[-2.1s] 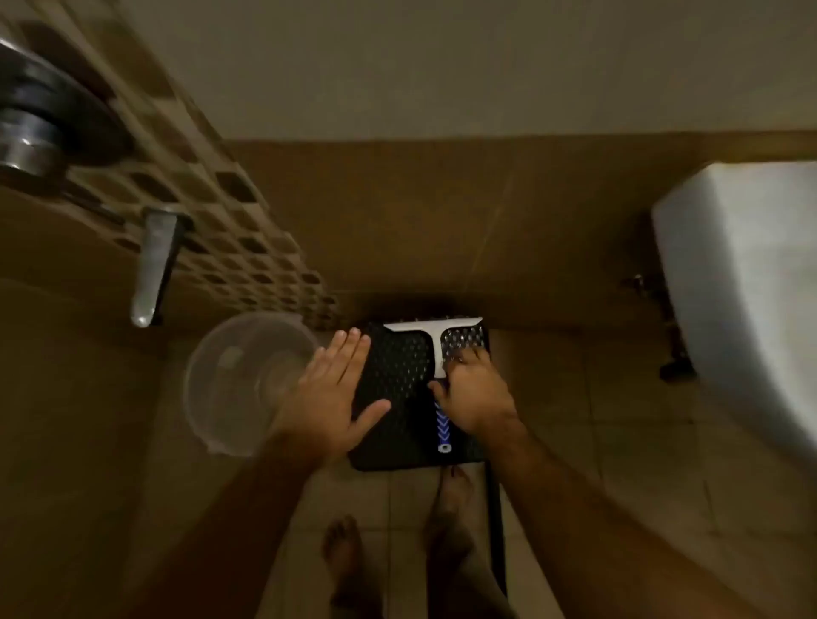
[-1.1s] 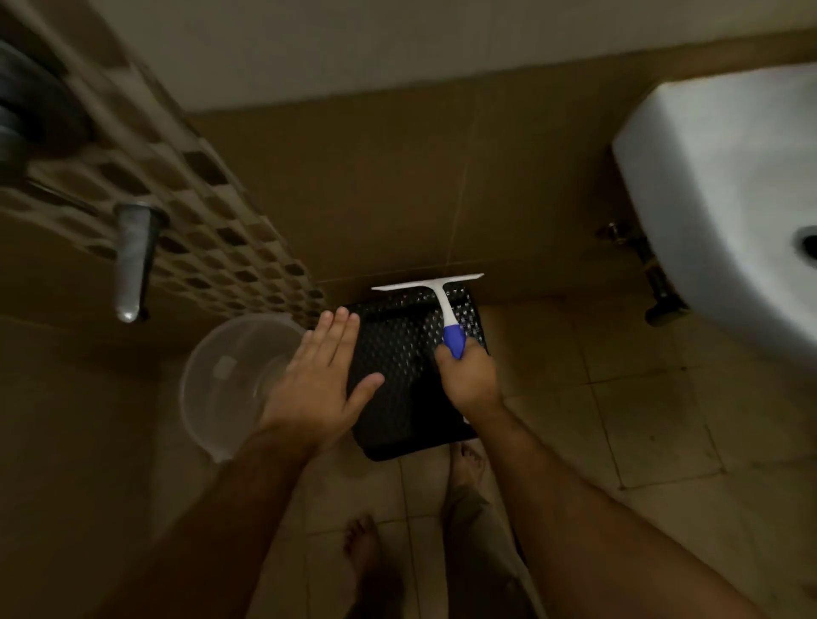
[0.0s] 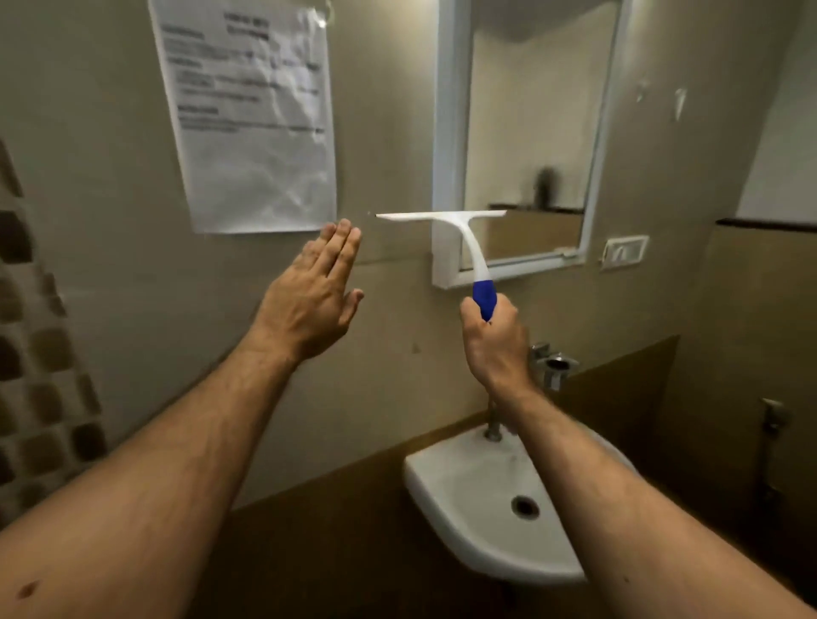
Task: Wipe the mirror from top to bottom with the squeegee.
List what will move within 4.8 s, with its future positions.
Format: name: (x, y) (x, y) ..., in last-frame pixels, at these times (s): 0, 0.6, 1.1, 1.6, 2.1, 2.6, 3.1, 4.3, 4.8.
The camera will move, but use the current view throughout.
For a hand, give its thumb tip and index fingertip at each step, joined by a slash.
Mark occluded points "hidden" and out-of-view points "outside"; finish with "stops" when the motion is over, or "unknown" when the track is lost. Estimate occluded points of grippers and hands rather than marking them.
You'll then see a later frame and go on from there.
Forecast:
white squeegee with blue handle: (479, 259) (590, 110) (572, 42) (553, 65) (559, 58) (556, 59) (556, 63) (553, 114) (553, 116)
left hand: (357, 288)/(348, 229) (475, 133)/(472, 73) (461, 38)/outside (462, 44)/(446, 2) (462, 44)/(447, 2) (462, 45)/(445, 3) (463, 44)/(445, 3) (460, 57)/(445, 16) (460, 58)/(445, 18)
right hand: (469, 300)/(470, 317) (569, 152)/(562, 169) (578, 56)/(549, 101) (555, 84)/(533, 118) (561, 76)/(539, 110) (559, 78)/(537, 113) (559, 84)/(536, 117) (556, 131)/(534, 161) (556, 134)/(535, 159)

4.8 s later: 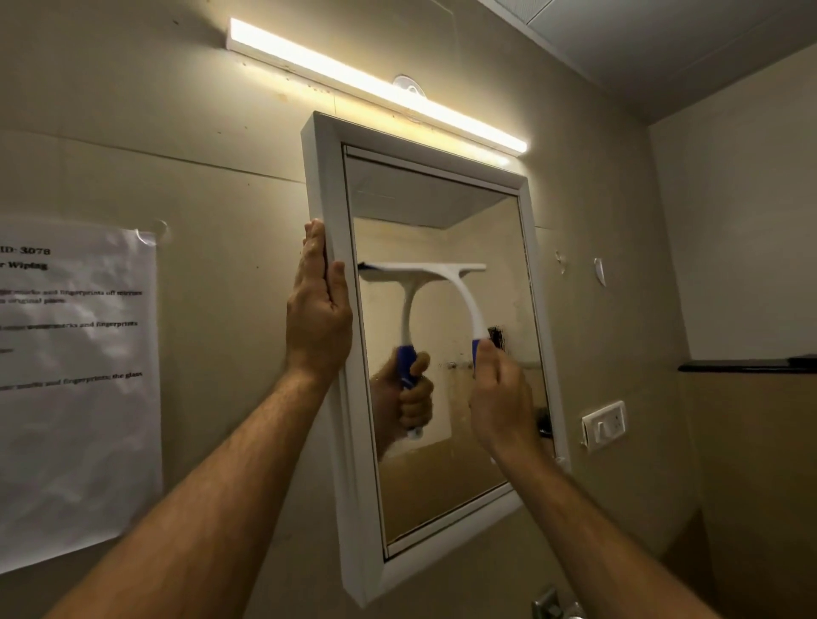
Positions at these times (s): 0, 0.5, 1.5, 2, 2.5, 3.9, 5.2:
white squeegee with blue handle: (475, 315) (458, 221) (483, 295) (484, 357) (490, 392) (489, 379) (499, 437)
left hand: (336, 261)/(313, 221) (335, 261)/(310, 219) (331, 262)/(307, 223) (335, 294)/(312, 256) (333, 297)/(310, 260) (335, 302)/(313, 264) (338, 328)/(318, 291)
right hand: (485, 339)/(465, 369) (467, 235)/(447, 271) (478, 310)/(461, 359) (491, 374)/(472, 406) (501, 419)/(482, 445) (500, 408)/(481, 439) (514, 470)/(492, 494)

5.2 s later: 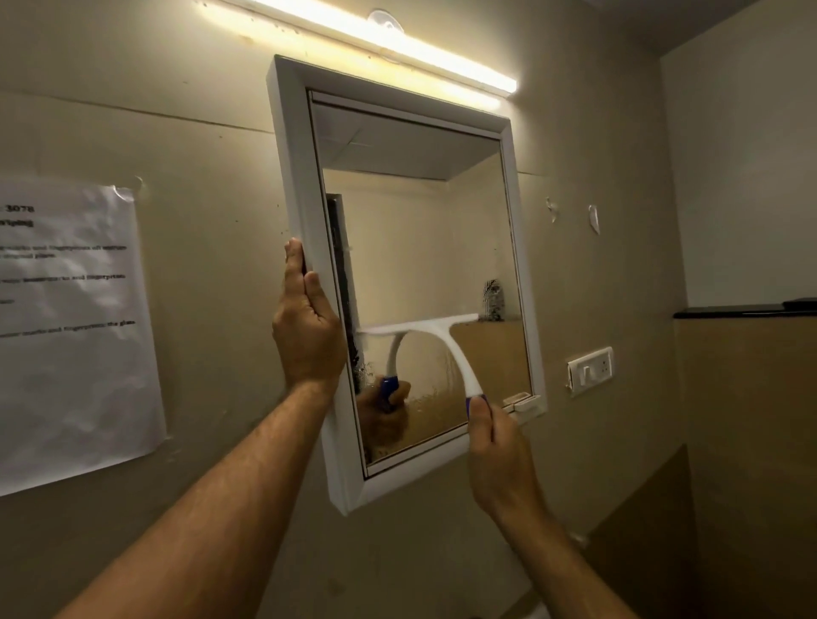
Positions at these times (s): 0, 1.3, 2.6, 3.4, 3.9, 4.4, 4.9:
white squeegee with blue handle: (466, 371) (470, 423) (476, 450) (465, 407) (476, 415) (479, 452) (483, 486)
left hand: (311, 274)/(290, 240) (309, 286)/(291, 253) (309, 298)/(293, 267) (309, 307)/(292, 275) (310, 311)/(294, 279) (308, 315)/(294, 283) (309, 320)/(296, 290)
right hand: (476, 399)/(459, 421) (477, 459)/(465, 479) (484, 484)/(474, 508) (475, 436)/(462, 464) (485, 444)/(474, 471) (492, 486)/(481, 513) (494, 519)/(486, 552)

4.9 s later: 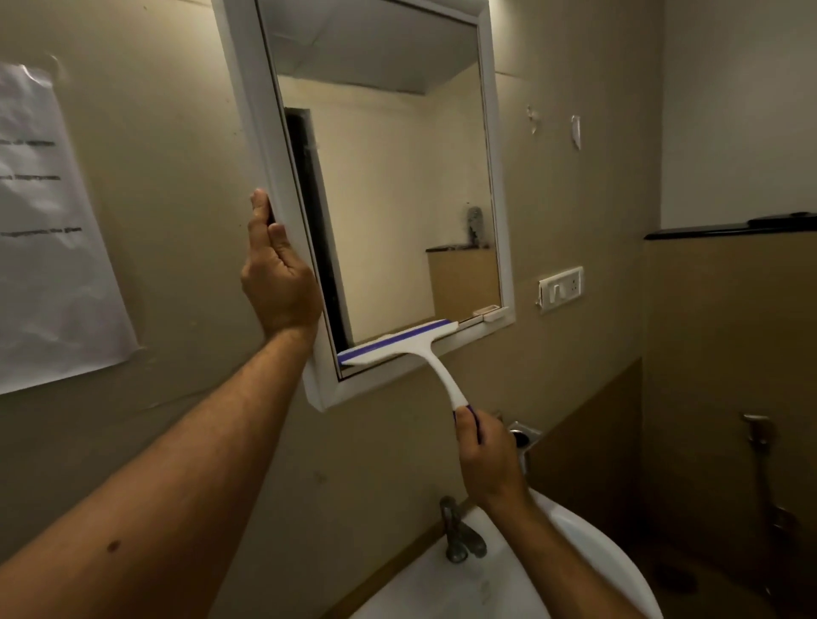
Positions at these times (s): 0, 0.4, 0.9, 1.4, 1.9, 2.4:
white squeegee with blue handle: (449, 383) (447, 352) (437, 330) (425, 291) (423, 280) (430, 307)
right hand: (458, 409)/(450, 436) (454, 377)/(443, 408) (448, 353)/(435, 381) (435, 315)/(422, 348) (434, 303)/(418, 333) (440, 332)/(424, 355)

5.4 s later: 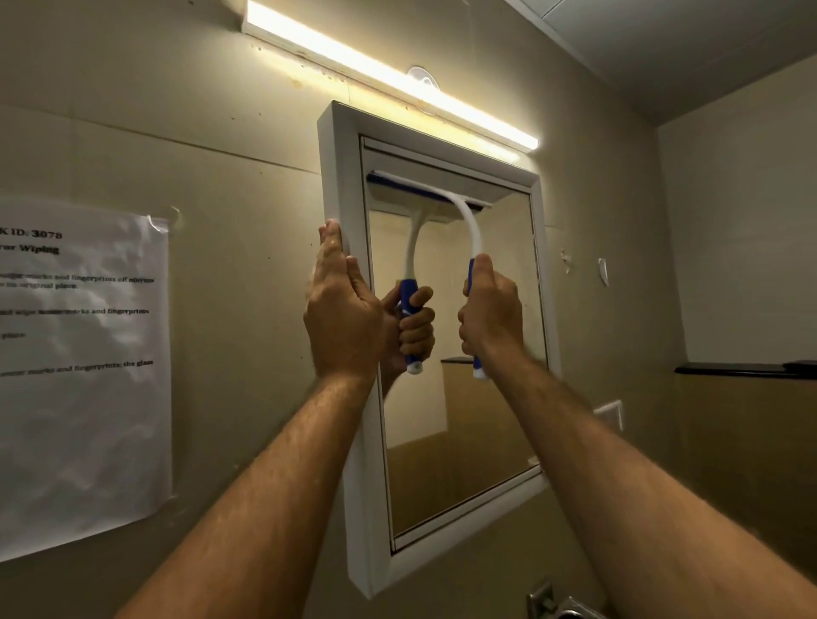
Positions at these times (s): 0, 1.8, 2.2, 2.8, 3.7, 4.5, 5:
white squeegee with blue handle: (475, 235) (487, 230) (511, 265) (521, 242) (514, 286) (546, 317) (548, 363)
right hand: (481, 252)/(458, 288) (495, 249)/(474, 285) (519, 283)/(500, 319) (533, 252)/(511, 292) (523, 309)/(500, 339) (557, 333)/(540, 371) (556, 383)/(537, 414)

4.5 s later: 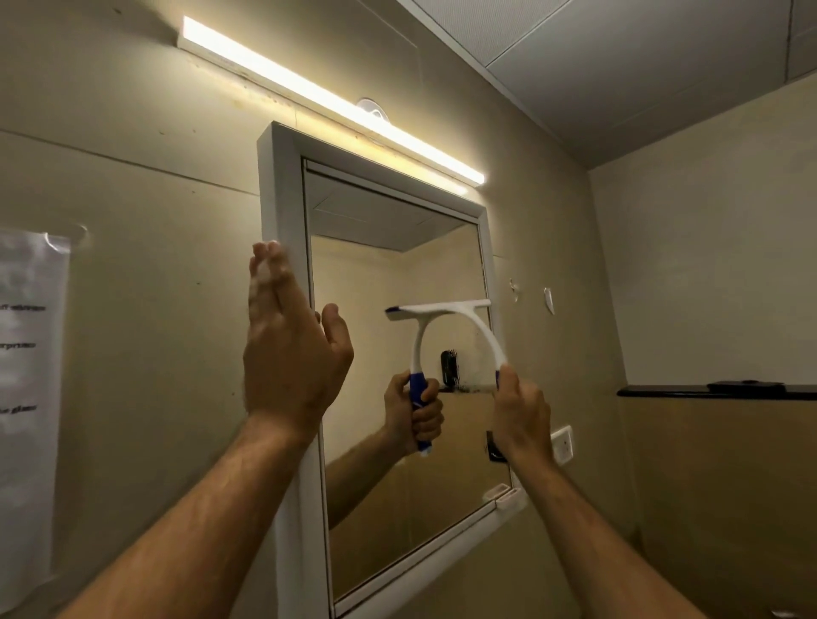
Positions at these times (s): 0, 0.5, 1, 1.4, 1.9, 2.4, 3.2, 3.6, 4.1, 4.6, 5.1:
white squeegee with blue handle: (495, 346) (498, 393) (495, 387) (485, 356) (504, 397) (502, 462) (517, 439) (518, 459) (499, 376) (500, 393) (497, 333)
left hand: (319, 302)/(272, 278) (414, 398)/(423, 424) (334, 317)/(274, 261) (333, 339)/(276, 277) (326, 351)/(276, 289) (324, 364)/(271, 303) (323, 364)/(271, 310) (353, 357)/(272, 313) (336, 356)/(272, 313) (326, 357)/(275, 310) (378, 352)/(349, 347)
right hand: (505, 362)/(491, 402) (507, 414)/(489, 447) (506, 410)/(489, 442) (498, 379)/(480, 414) (516, 421)/(498, 453) (517, 491)/(499, 520) (533, 461)/(514, 489) (531, 482)/(515, 509) (513, 397)/(497, 424) (513, 417)/(496, 441) (510, 356)/(490, 376)

